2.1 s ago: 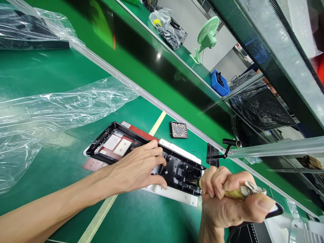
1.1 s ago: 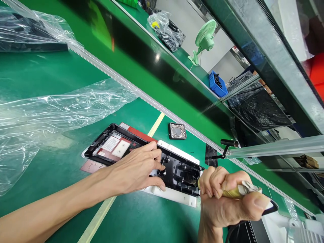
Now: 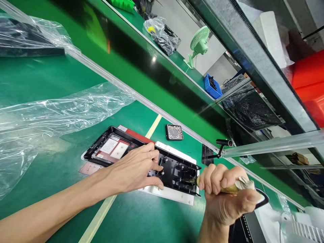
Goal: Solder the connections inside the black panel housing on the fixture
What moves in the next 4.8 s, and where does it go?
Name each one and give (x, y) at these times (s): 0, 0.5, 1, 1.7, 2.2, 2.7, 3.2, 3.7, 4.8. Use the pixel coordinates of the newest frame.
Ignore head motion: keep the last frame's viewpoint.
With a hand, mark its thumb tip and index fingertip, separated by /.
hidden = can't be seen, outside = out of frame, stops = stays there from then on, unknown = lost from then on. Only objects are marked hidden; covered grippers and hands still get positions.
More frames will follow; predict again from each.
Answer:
corded soldering iron with yellowish handle: (223, 186) (225, 178) (221, 171) (223, 168) (223, 167) (235, 166) (235, 166) (234, 163) (232, 162)
left hand: (163, 187)/(161, 174) (164, 187)/(161, 173) (164, 186)/(161, 172) (163, 186)/(163, 173) (204, 164)/(195, 162) (252, 154)/(236, 171) (237, 148)/(235, 159) unknown
right hand: (253, 189)/(226, 188) (266, 175)/(232, 177) (258, 167)/(229, 171) (237, 158)/(222, 166) (231, 153)/(215, 157) (237, 155)/(224, 139) (237, 154)/(226, 146) (232, 153)/(221, 149) (225, 151)/(216, 153)

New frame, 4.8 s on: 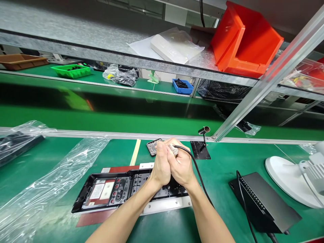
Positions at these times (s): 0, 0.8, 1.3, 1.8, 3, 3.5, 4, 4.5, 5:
left hand: (161, 141)/(184, 155) (164, 142)/(179, 158) (163, 145)/(176, 158) (168, 143)/(173, 156) (166, 142)/(178, 156) (168, 142)/(177, 157) (168, 141)/(180, 154) stops
right hand: (164, 149)/(161, 153) (166, 148)/(163, 153) (170, 149)/(164, 155) (171, 148)/(169, 158) (170, 149)/(164, 155) (171, 148)/(166, 156) (171, 149)/(166, 156) (171, 148)/(165, 155) (170, 148)/(167, 156)

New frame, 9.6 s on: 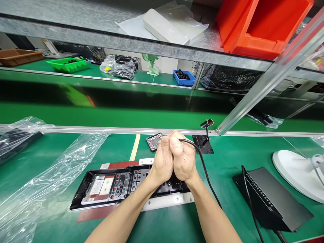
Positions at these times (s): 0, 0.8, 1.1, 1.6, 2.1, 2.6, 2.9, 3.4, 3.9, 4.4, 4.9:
left hand: (167, 137)/(177, 149) (161, 131)/(182, 139) (160, 134)/(177, 149) (162, 132)/(174, 150) (163, 133)/(173, 151) (164, 133)/(181, 151) (166, 134)/(180, 151) (164, 134)/(174, 150) (164, 134)/(177, 150) (165, 133)/(174, 148) (167, 134)/(174, 149)
right hand: (171, 139)/(167, 151) (172, 139)/(157, 132) (169, 142)/(159, 148) (169, 139)/(164, 150) (169, 139)/(164, 149) (169, 139)/(165, 150) (169, 139)/(166, 150) (169, 140)/(169, 152) stops

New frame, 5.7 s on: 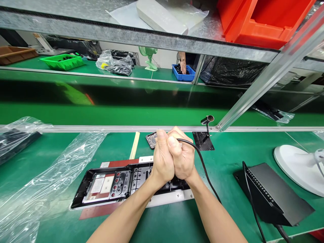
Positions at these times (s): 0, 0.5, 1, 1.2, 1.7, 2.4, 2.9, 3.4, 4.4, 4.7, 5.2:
corded soldering iron with yellowish handle: (176, 149) (176, 150) (176, 150) (176, 150) (176, 150) (174, 153) (172, 153) (169, 155) (168, 156) stops
left hand: (166, 134)/(172, 148) (166, 135)/(179, 147) (166, 133)/(174, 148) (165, 133)/(175, 147) (166, 134)/(177, 151) (167, 135)/(182, 148) (135, 166)/(131, 175) (136, 176)/(130, 182) stops
right hand: (169, 139)/(168, 151) (169, 139)/(169, 152) (169, 139)/(169, 152) (169, 139)/(171, 153) (169, 140)/(169, 152) (172, 139)/(155, 138) (176, 136)/(172, 150) (178, 134)/(173, 151) (177, 137)/(170, 154) stops

